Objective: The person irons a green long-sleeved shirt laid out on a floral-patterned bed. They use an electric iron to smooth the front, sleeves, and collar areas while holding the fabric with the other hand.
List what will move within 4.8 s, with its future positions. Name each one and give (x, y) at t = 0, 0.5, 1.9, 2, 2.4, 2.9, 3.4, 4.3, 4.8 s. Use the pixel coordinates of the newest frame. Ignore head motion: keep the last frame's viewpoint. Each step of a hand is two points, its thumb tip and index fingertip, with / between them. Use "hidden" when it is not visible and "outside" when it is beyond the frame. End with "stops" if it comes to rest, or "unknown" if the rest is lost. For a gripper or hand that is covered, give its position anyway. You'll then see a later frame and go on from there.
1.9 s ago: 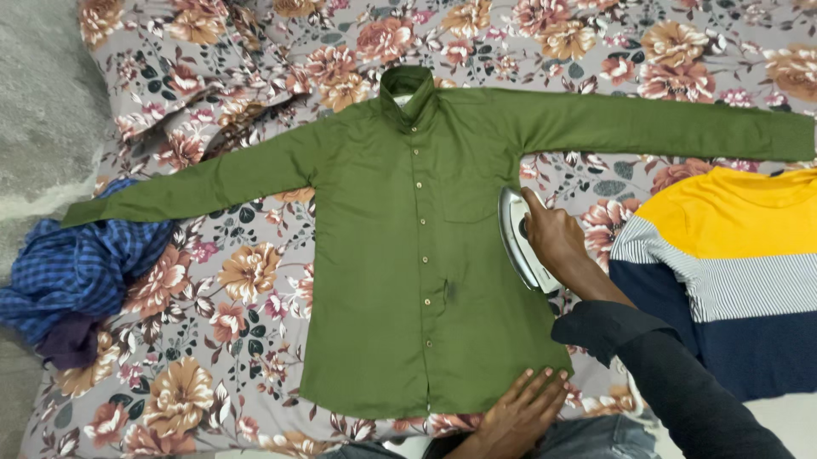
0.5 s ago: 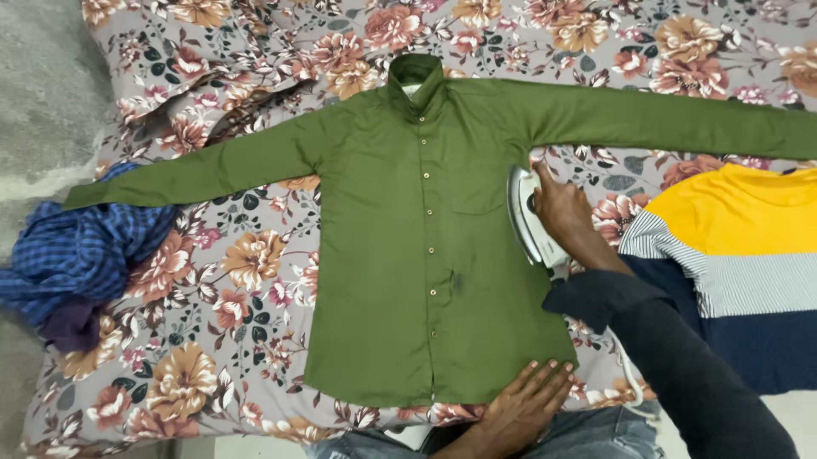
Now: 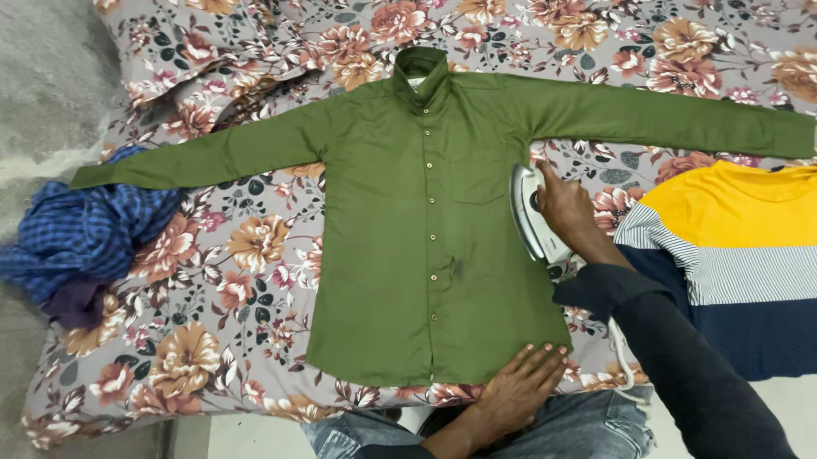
white electric iron: (537, 217) (545, 261) (509, 318) (493, 316) (489, 290) (494, 289) (516, 338) (490, 366) (473, 354)
left hand: (528, 410)/(562, 364) (496, 341)/(480, 304) (496, 367)/(481, 327) (493, 382)/(473, 342) (489, 405)/(459, 356) (489, 408)/(456, 357) (485, 405)/(454, 356) (457, 419)/(441, 373) (450, 419)/(437, 375)
right hand: (538, 190)/(542, 164) (547, 239)/(547, 208) (512, 299)/(507, 267) (500, 299)/(491, 264) (490, 272)/(486, 240) (493, 268)/(489, 238) (519, 322)/(515, 288) (497, 353)/(488, 320) (476, 343)/(463, 311)

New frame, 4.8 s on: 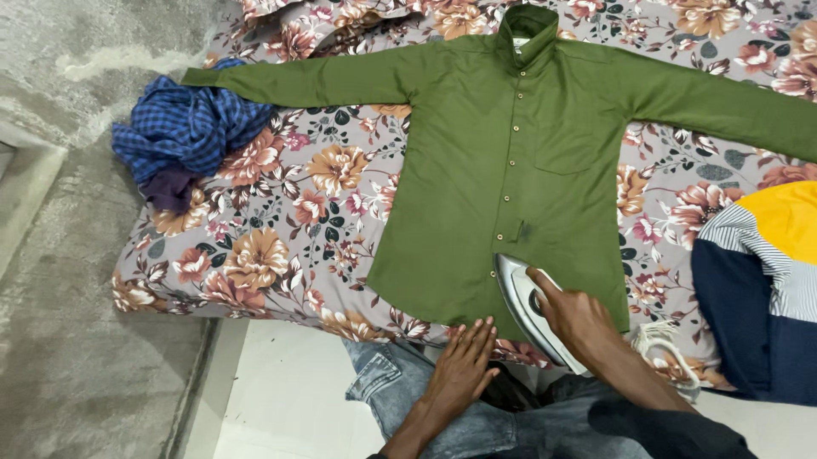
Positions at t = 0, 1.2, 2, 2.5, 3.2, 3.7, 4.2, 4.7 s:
white electric iron: (535, 311) (519, 333) (523, 351) (546, 281) (553, 237) (574, 277) (565, 199) (569, 183)
left hand: (496, 369)/(491, 326) (462, 338)/(459, 310) (444, 340)/(446, 310) (505, 291)/(497, 261) (519, 292)/(501, 258) (520, 282)/(506, 252) (532, 225)/(515, 196) (532, 225)/(512, 193)
right hand: (540, 301)/(530, 270) (528, 327)/(516, 294) (535, 360)/(519, 326) (555, 270)/(550, 238) (556, 216)/(556, 188) (579, 255)/(578, 225) (567, 175)/(564, 148) (574, 161)/(572, 137)

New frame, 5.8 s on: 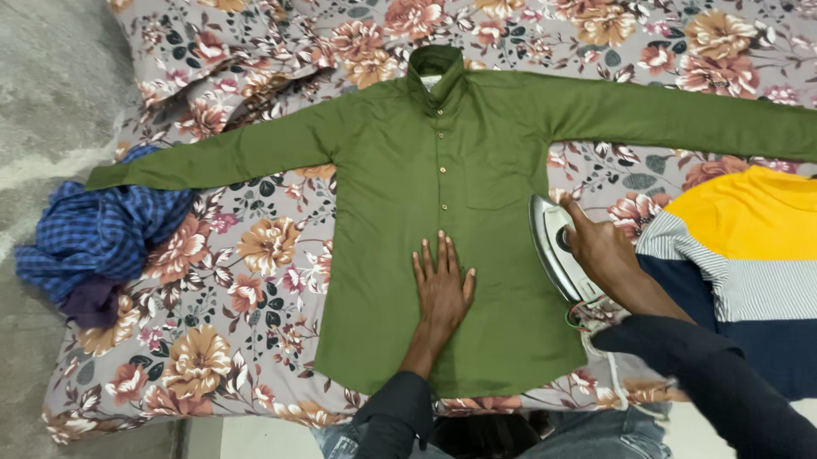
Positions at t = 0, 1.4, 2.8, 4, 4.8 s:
white electric iron: (562, 250) (488, 180) (531, 211) (493, 106) (494, 114)
left hand: (471, 271)/(445, 241) (460, 221)/(440, 195) (455, 220)/(439, 188) (448, 111)/(440, 87) (449, 120)/(434, 85)
right hand: (570, 233)/(567, 199) (487, 157)/(483, 135) (532, 188)/(530, 159) (487, 84)/(504, 75) (490, 91)/(507, 82)

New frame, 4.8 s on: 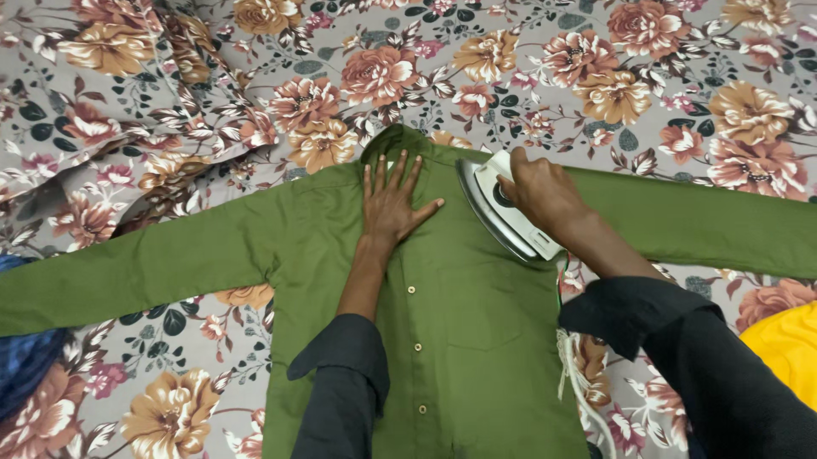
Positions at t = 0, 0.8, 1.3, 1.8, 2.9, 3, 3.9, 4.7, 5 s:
white electric iron: (507, 209) (539, 209) (526, 212) (503, 216) (551, 202) (553, 203) (560, 183) (504, 216) (511, 222)
left hand: (441, 204)/(418, 157) (439, 201)/(417, 156) (428, 189)/(420, 158) (422, 192)/(417, 158) (453, 204)/(444, 179) (490, 247)/(481, 212) (501, 316)/(487, 268) (493, 321)/(479, 273) (494, 318)/(481, 271)
right hand: (501, 180)/(522, 168) (539, 178)/(564, 162) (523, 181)/(552, 165) (499, 184)/(523, 170) (551, 171)/(580, 163) (550, 172)/(580, 162) (559, 153)/(588, 142) (499, 188)/(524, 165) (509, 196)/(531, 181)

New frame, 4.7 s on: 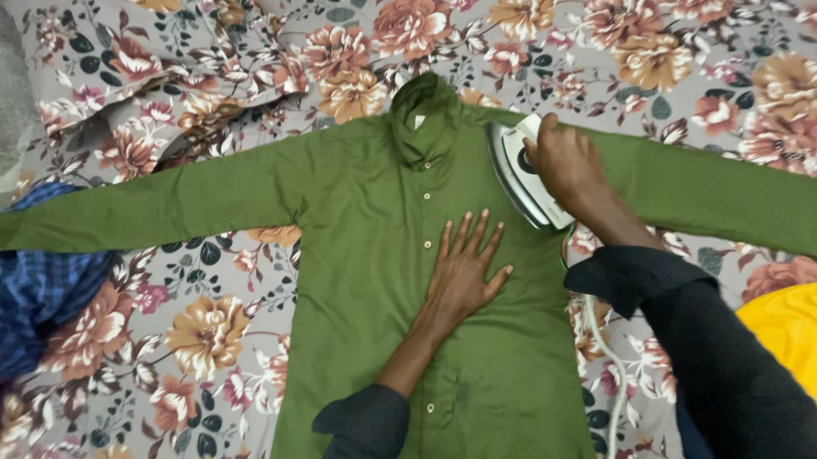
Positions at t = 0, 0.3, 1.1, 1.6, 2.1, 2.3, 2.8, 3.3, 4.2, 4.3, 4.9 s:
white electric iron: (529, 173) (535, 181) (566, 152) (581, 140) (643, 237) (665, 284) (598, 260) (592, 254) (593, 271) (585, 285) (600, 306)
left hand: (507, 272)/(498, 226) (508, 270)/(500, 224) (508, 268)/(500, 223) (508, 267)/(500, 221) (514, 274)/(512, 237) (559, 326)/(560, 280) (579, 370)/(571, 317) (569, 393)/(558, 336) (543, 367)/(536, 327) (535, 379)/(527, 333) (533, 400)/(527, 346)
right hand: (526, 144)/(554, 123) (536, 154)/(560, 141) (569, 121)/(597, 114) (581, 111)/(615, 95) (658, 223)/(660, 213) (676, 272)/(688, 233) (608, 251)/(609, 207) (603, 240)/(612, 197) (603, 249)/(621, 206) (599, 273)/(613, 228) (610, 289)/(631, 246)

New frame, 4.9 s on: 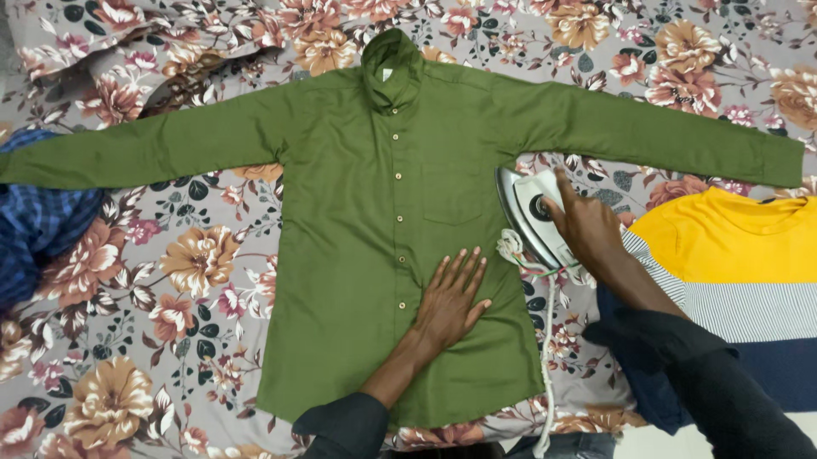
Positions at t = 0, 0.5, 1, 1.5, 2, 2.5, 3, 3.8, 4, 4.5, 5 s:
white electric iron: (539, 218) (580, 231) (495, 300) (525, 289) (763, 366) (676, 370) (516, 326) (476, 309) (480, 309) (502, 333) (527, 368)
left hand: (488, 301)/(482, 257) (474, 369)/(466, 321) (472, 402)/(463, 349) (472, 402)/(465, 351) (637, 452)/(630, 395) outside outside (471, 220)/(471, 186) stops
right hand: (546, 203)/(561, 166) (586, 219)/(600, 178) (504, 288)/(505, 245) (533, 282)/(540, 241) (786, 394)/(801, 391) (726, 383)/(751, 359) (519, 318)/(535, 303) (501, 289)/(482, 297) (501, 274)/(488, 294) (532, 305)/(516, 322) (558, 348)/(540, 364)

